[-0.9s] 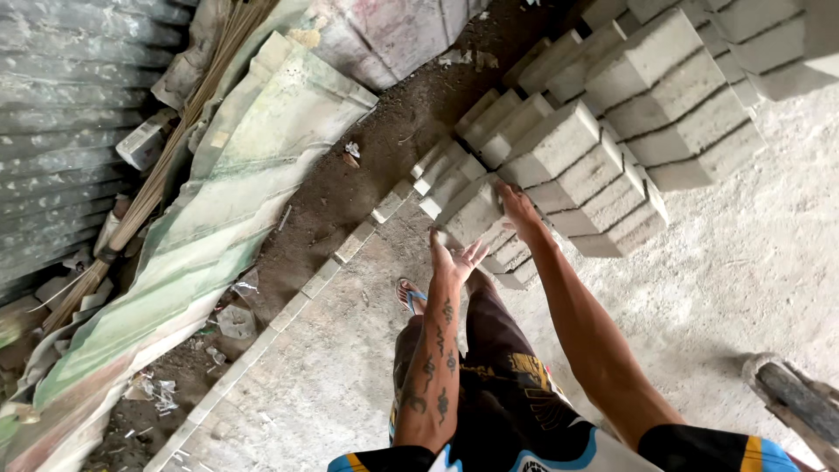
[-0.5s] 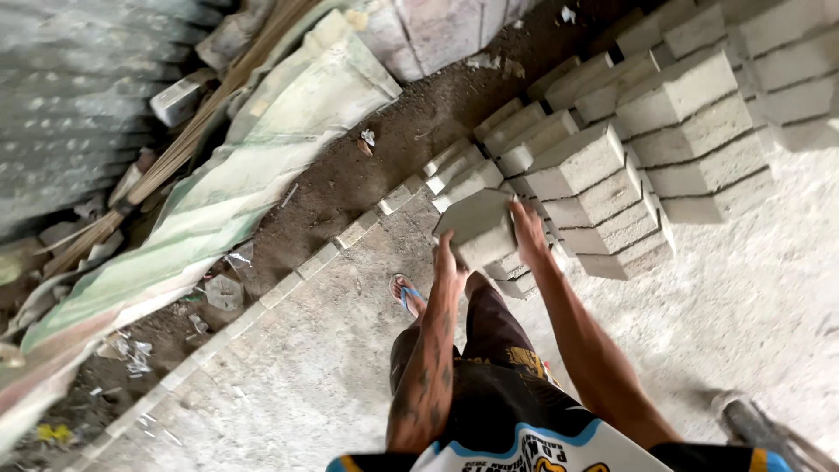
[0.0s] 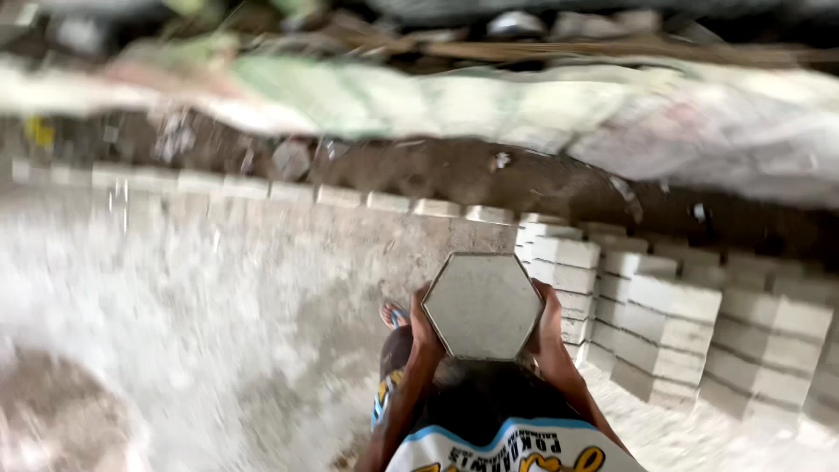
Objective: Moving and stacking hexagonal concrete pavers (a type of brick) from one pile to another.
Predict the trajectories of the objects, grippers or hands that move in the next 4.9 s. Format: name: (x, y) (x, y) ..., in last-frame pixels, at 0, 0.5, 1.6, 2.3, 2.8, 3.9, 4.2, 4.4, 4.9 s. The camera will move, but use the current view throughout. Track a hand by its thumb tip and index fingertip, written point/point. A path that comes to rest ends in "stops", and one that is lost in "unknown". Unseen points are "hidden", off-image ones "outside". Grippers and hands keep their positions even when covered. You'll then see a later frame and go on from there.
small stack of gray hexagonal concrete pavers: (482, 305) (281, 388) outside outside outside outside outside outside outside
left hand: (431, 284)/(443, 286) (234, 421)/(253, 405) outside outside outside outside outside outside outside
right hand: (531, 284)/(513, 289) (286, 329)/(289, 336) outside outside outside outside outside outside outside

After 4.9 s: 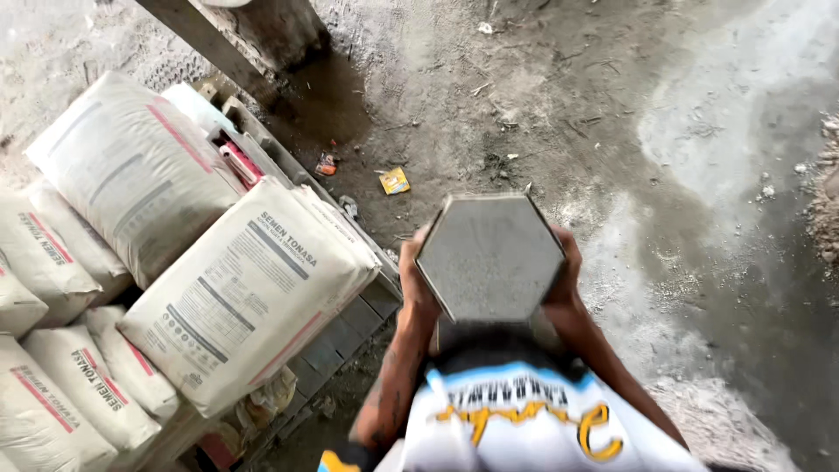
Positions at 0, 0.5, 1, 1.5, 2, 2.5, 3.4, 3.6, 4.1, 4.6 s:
small stack of gray hexagonal concrete pavers: (490, 258) outside outside outside outside outside outside outside outside outside
left hand: (424, 238)/(440, 227) outside outside outside outside outside outside outside outside outside
right hand: (542, 227)/(548, 252) outside outside outside outside outside outside outside outside outside

